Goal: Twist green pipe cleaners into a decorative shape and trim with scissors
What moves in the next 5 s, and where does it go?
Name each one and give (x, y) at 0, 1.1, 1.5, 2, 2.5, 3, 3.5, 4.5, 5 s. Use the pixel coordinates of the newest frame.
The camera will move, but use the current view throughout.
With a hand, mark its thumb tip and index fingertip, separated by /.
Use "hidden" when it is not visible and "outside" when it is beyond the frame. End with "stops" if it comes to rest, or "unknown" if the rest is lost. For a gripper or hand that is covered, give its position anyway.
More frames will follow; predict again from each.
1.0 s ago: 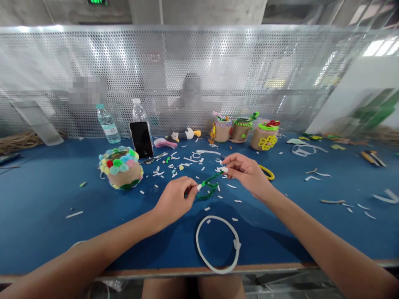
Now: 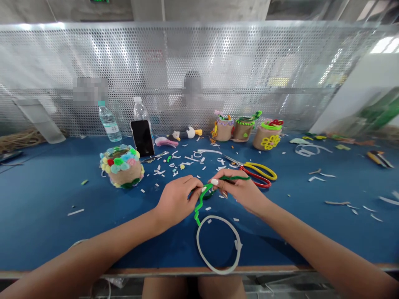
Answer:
light and dark green twisted pipe cleaners: (208, 189) (214, 193) (218, 192) (215, 196) (217, 198) (205, 177) (182, 170) (208, 188) (206, 188)
left hand: (200, 188)/(202, 192) (202, 194)/(209, 197) (205, 192)/(211, 201) (203, 200)/(210, 202) (205, 197)/(209, 204) (195, 178)/(197, 181) (189, 167)/(183, 168) (204, 187)/(202, 193) (205, 182)/(201, 191)
right hand: (210, 181)/(214, 185) (208, 186)/(217, 200) (210, 183)/(225, 203) (215, 185)/(232, 205) (216, 185)/(233, 203) (213, 185)/(214, 187) (188, 176)/(189, 178) (213, 189)/(212, 198) (210, 186)/(217, 199)

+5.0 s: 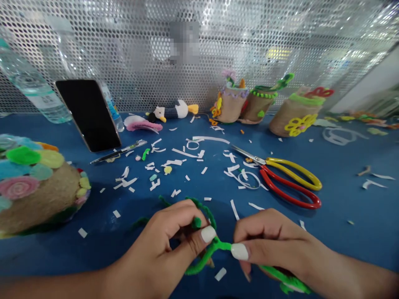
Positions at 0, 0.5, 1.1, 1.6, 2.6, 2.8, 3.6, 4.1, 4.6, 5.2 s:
light and dark green twisted pipe cleaners: (218, 244) (217, 241) (217, 238) (219, 238) (215, 230) (216, 235) (221, 230) (220, 223) (221, 224) (223, 247)
left hand: (215, 230)/(206, 256) (219, 235)/(208, 249) (214, 227)/(202, 243) (205, 233)/(203, 250) (208, 219)/(200, 237) (207, 225)/(202, 245) (222, 236)/(222, 237) (212, 232)/(209, 246) (212, 235)/(200, 243) (209, 225)/(224, 230)
right hand: (228, 243)/(244, 274) (223, 247)/(219, 244) (237, 273)/(219, 272) (220, 216)/(235, 237) (217, 230)/(224, 258) (218, 231)/(228, 265) (226, 234)/(232, 248) (222, 224)/(228, 246) (229, 217)/(235, 242) (223, 237)/(240, 262)

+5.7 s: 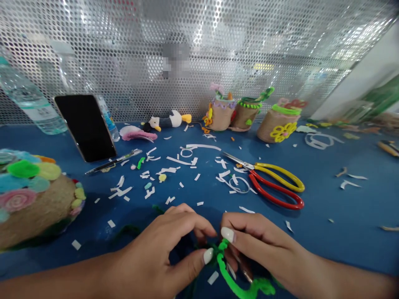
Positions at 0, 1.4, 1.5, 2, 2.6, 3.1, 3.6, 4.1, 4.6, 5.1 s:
light and dark green twisted pipe cleaners: (222, 248) (220, 249) (223, 243) (221, 262) (220, 244) (219, 263) (225, 263) (225, 260) (227, 260) (224, 255)
left hand: (204, 251)/(212, 246) (199, 285)/(201, 271) (205, 272)/(205, 260) (193, 267)/(203, 276) (203, 261)/(210, 239) (199, 250)/(201, 272) unknown
right hand: (219, 228)/(232, 259) (215, 246)/(221, 255) (232, 233)/(225, 248) (238, 252)/(228, 274) (240, 250)/(228, 268) (244, 268)/(220, 272) (228, 252)/(229, 272) (249, 279)/(226, 274) (221, 252)/(232, 267) (225, 247)/(233, 266)

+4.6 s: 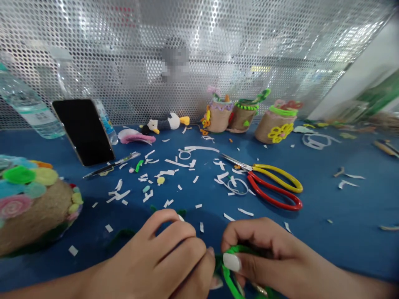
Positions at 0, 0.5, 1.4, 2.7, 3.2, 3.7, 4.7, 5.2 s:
light and dark green twisted pipe cleaners: (224, 263) (222, 258) (224, 285) (226, 260) (220, 253) (222, 250) (223, 257) (228, 264)
left hand: (208, 265)/(212, 259) (206, 243)/(199, 270) (198, 264)/(215, 223) (200, 258)/(215, 257) (201, 273)/(211, 264) (203, 277)/(213, 270) (202, 288)/(215, 270) unknown
right hand: (218, 255)/(230, 270) (223, 250)/(231, 269) (211, 258)/(220, 269) (231, 237)/(227, 253) (244, 237)/(232, 248) (240, 239)/(228, 249) (225, 227)/(219, 239) (230, 232)/(229, 252)

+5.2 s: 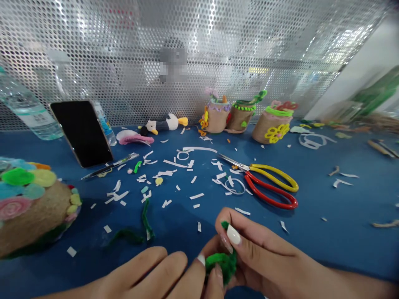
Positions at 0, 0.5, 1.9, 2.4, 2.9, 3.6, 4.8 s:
light and dark green twisted pipe cleaners: (223, 262) (222, 267) (207, 255) (211, 257) (213, 244) (233, 244) (226, 270)
right hand: (225, 231)/(224, 250) (227, 239)/(228, 268) unknown

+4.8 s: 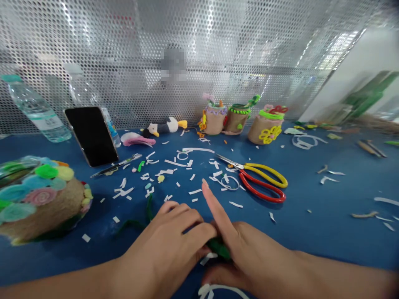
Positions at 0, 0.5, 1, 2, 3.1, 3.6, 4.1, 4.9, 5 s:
light and dark green twisted pipe cleaners: (218, 248) (209, 236) (212, 247) (211, 240) (237, 212) (220, 206) (201, 194) (204, 171) (203, 172)
short dark green pipe cleaner piece: (149, 208) (149, 208) (149, 208) (149, 208) (187, 175) (198, 202) hidden hidden hidden
left hand: (203, 237)/(211, 244) (196, 240)/(209, 248) (198, 239)/(215, 237) (201, 245)/(207, 230) (178, 194)/(180, 189) (197, 208)/(198, 191) (194, 175)/(189, 182) (201, 190)/(196, 182) (204, 194)/(200, 187)
right hand: (204, 277)/(203, 187) (219, 238)/(225, 262) (215, 234)/(232, 263) (209, 230)/(219, 252) (232, 190)/(229, 203) (225, 196)/(220, 186) (196, 176)/(191, 187) (206, 151)/(198, 149) (208, 151)/(200, 149)

